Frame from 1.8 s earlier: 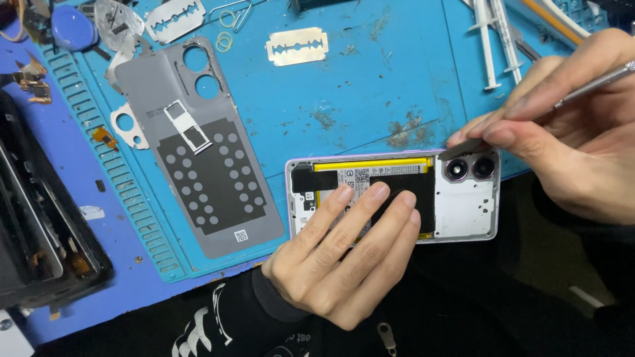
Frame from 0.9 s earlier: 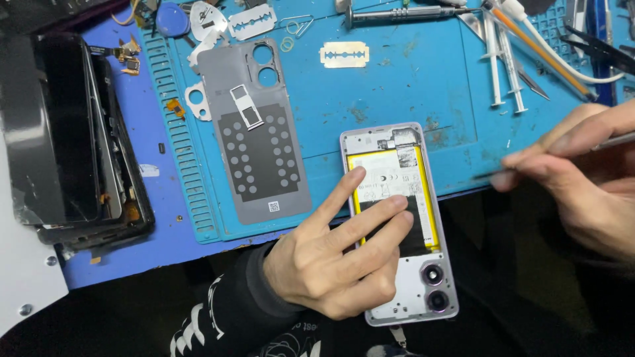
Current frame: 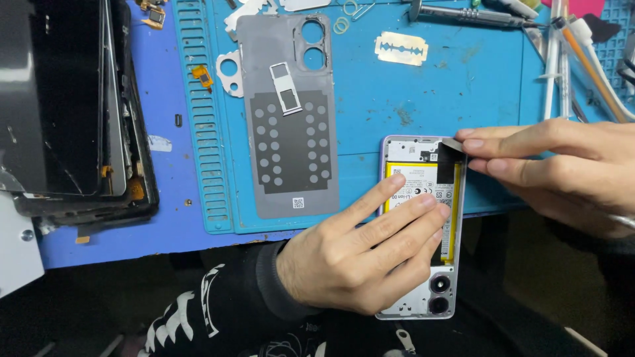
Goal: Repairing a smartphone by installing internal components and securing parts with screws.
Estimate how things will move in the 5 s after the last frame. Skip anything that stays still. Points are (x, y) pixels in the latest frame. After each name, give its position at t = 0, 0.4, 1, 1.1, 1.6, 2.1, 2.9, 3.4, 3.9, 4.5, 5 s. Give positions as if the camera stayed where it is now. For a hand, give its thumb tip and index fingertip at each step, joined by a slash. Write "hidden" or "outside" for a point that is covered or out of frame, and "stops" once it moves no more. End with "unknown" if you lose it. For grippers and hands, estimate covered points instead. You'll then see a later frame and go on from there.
metal spatula pry tool: (561, 193) (555, 190) (557, 184) (559, 185) (505, 159) (458, 137) (525, 130) (513, 115) (462, 150) hidden hidden
left hand: (417, 249)/(425, 237) (417, 250)/(417, 241) (418, 250)/(399, 260) (416, 249)/(397, 261) (415, 250)/(400, 260) (417, 248)/(403, 259) (413, 245)/(402, 258) (416, 245)/(405, 258) (417, 246)/(401, 260) (417, 243)/(400, 259) (422, 245)/(407, 252)
right hand: (500, 169)/(496, 162) (492, 165)/(487, 164) (489, 168)/(486, 165) (491, 169)/(490, 165) (539, 118)/(503, 121) (449, 150)/(448, 134) (506, 144)/(506, 140) (477, 148)/(477, 95) (455, 148)/(451, 128) unknown

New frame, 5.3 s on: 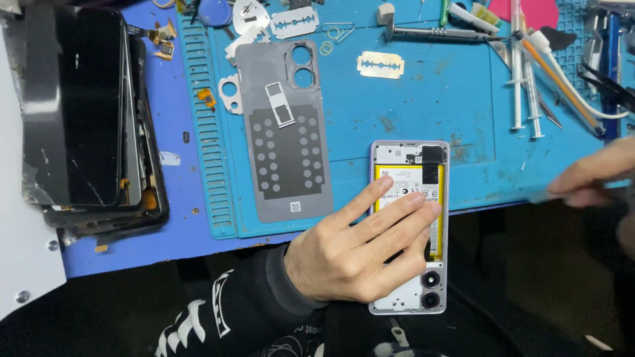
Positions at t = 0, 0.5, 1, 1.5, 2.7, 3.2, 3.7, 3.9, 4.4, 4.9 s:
metal spatula pry tool: hidden (567, 195) (533, 206) (500, 202) (484, 191) (497, 190) (490, 184) (500, 200) (500, 189) (489, 191)
left hand: (417, 236)/(400, 246) (412, 238)/(400, 249) (410, 239)/(395, 248) (404, 242)/(390, 251) (409, 248)/(391, 253) (403, 243)/(389, 255) stops

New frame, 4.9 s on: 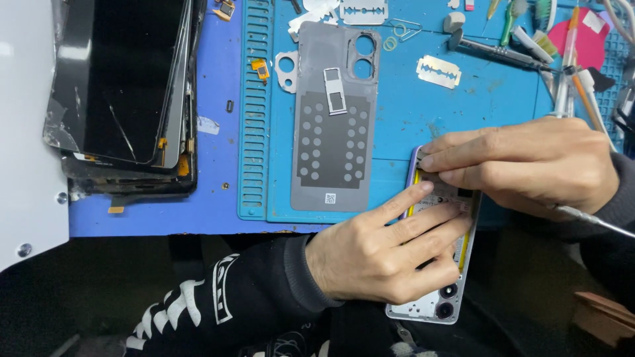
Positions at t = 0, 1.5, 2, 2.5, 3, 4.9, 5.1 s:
metal spatula pry tool: (546, 203) (546, 188) (549, 191) (529, 194) (529, 209) hidden (614, 194)
left hand: (442, 247)/(428, 255) (438, 246)/(424, 253) (442, 246)/(424, 255) (435, 247)/(426, 254) (438, 248)/(423, 254) (440, 236)/(431, 243) (443, 239)/(440, 242)
right hand: (470, 181)/(455, 171) (465, 170)/(456, 161) (475, 163)/(487, 153) (445, 178)/(454, 159) (447, 182)/(450, 165) unknown

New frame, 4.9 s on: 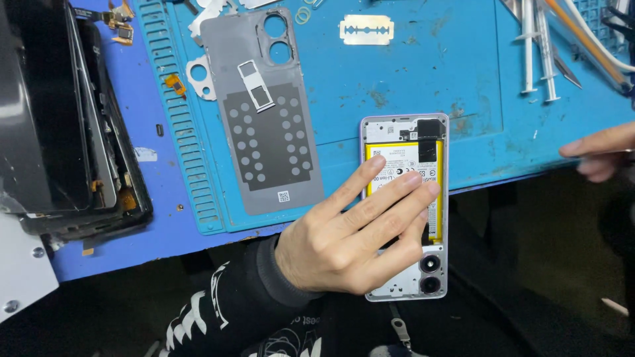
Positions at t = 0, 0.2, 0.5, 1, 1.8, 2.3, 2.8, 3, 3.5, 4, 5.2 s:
opened smartphone with exposed battery: (405, 207) (410, 207) (412, 210) (409, 211) (405, 214) (406, 216) (407, 218) (405, 217) (405, 218) (402, 217) (396, 250)
metal spatula pry tool: hidden (610, 134) (598, 137) (591, 146) (543, 123) (526, 135) (538, 139) (562, 136) (499, 149) (508, 169) (587, 86)
left hand: (410, 216)/(401, 226) (413, 219)/(410, 223) (413, 221)/(414, 224) (417, 223)/(414, 225) (404, 227)/(408, 229) (404, 229)/(398, 235) (403, 231)/(402, 234) (405, 233)/(400, 236) (406, 236)/(405, 235) (399, 231)/(403, 232) (409, 264)/(428, 247)

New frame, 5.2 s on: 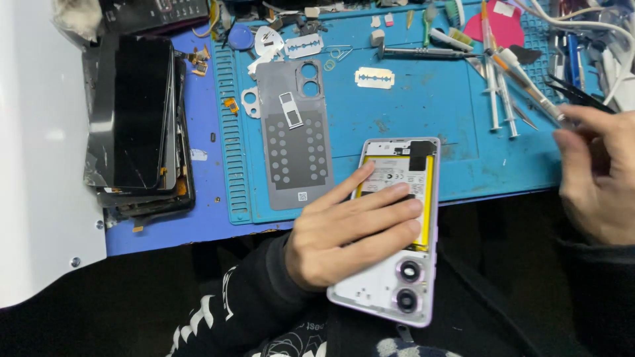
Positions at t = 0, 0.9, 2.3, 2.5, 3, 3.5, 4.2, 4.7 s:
opened smartphone with exposed battery: (389, 228) (437, 151) (415, 150) (414, 145) (415, 135) (411, 143) (412, 155) (406, 148)
metal spatula pry tool: (561, 117) (506, 216) hidden hidden hidden hidden hidden (538, 91)
left hand: (400, 243)/(413, 222) (374, 209)/(387, 157) (372, 201)/(380, 179) (372, 198)/(377, 176) (374, 190)/(376, 170) (370, 200)/(379, 171) (372, 216)/(378, 188) (380, 199)/(365, 189)
right hand: (552, 145)/(562, 124) (510, 159)/(497, 139) unknown

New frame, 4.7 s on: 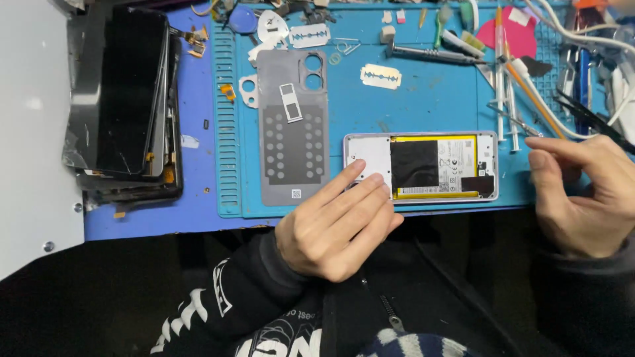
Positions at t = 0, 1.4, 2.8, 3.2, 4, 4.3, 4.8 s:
opened smartphone with exposed battery: (421, 168) (446, 136) (434, 150) (437, 149) (455, 133) (423, 135) (423, 135)
metal spatula pry tool: (531, 130) (617, 44) hidden hidden hidden hidden hidden
dark precision screwdriver: (437, 56) (437, 56) (626, 91) (601, 137) (585, 112) (560, 89) (523, 93)
left hand: (395, 211)/(382, 202) (442, 178)/(452, 159) (420, 185)/(426, 169) (430, 177)/(434, 167) (475, 173)/(485, 145) (577, 121)/(625, 52) (563, 122)/(532, 86)
right hand: (538, 155)/(539, 145) (624, 61)/outside outside/(621, 81) (634, 126)/(616, 123) (591, 110)/outside (582, 80)/outside (586, 79)/(634, 61)

